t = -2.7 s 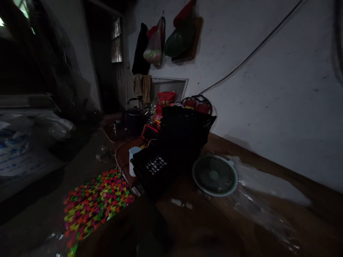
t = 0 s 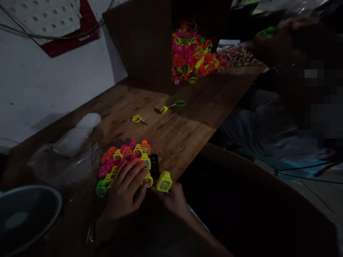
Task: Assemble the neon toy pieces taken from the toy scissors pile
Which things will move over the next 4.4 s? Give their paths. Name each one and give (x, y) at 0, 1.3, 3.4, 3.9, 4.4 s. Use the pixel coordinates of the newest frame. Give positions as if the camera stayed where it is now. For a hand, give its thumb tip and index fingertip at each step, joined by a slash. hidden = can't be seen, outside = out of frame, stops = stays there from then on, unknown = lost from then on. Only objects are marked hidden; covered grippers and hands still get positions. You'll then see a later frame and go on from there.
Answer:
black tray of neon toy watches: (128, 168) (100, 180) (95, 176) stops
yellow toy watch: (165, 183) (113, 194) hidden hidden hidden
yellow toy watch: (164, 110) (164, 110) (163, 107) (138, 142) hidden
green toy watch: hidden hidden hidden (135, 134) (117, 173)
left hand: (143, 183)/(149, 171) (116, 193)/(108, 175) (118, 184)/(124, 171) (118, 185)/(122, 173) (117, 185)/(120, 173)

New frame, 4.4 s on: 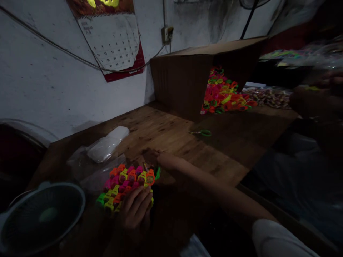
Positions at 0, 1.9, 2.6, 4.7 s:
black tray of neon toy watches: (128, 187) (122, 199) stops
green toy watch: (205, 133) (205, 133) (205, 133) (173, 171)
left hand: (147, 205)/(153, 192) (110, 203)/(116, 191) (137, 199)/(143, 188) unknown
right hand: (158, 163)/(152, 162) (161, 175)/(153, 175) (151, 193)/(151, 194) (175, 184)/(175, 183)

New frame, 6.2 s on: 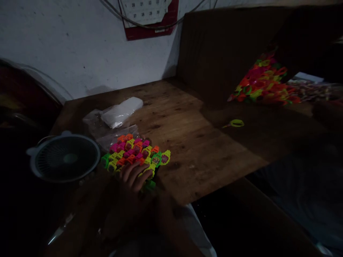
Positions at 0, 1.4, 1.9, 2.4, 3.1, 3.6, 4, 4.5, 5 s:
black tray of neon toy watches: (134, 161) (136, 158) (137, 157) (140, 157) (141, 157) (142, 158) (140, 156) (139, 156) (138, 160)
yellow toy watch: (165, 158) (166, 160) (167, 159) (170, 159) (168, 166) (165, 170) stops
orange toy watch: hidden hidden hidden hidden hidden hidden (212, 136) (212, 136) (201, 139)
left hand: (153, 189)/(151, 171) (152, 185)/(159, 162) (154, 185)/(160, 161) (156, 184)/(164, 160) (154, 173)/(161, 157) (154, 170)/(159, 152) (166, 179)/(176, 166) (163, 175)/(172, 166) (162, 158)/(171, 151)

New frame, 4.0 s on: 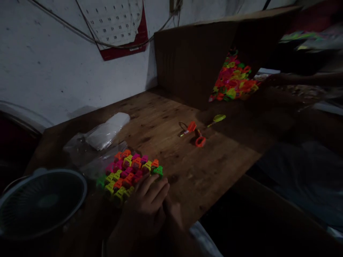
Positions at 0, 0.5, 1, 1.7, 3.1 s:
black tray of neon toy watches: (131, 178) (132, 177) (132, 185) (138, 181) (133, 189)
orange toy watch: (200, 142) (200, 142) (192, 146) (167, 175) (161, 171)
left hand: (162, 203)/(171, 185) (159, 197)/(167, 184) (154, 178)/(163, 166) (150, 177)/(162, 160) (96, 184)/(88, 172)

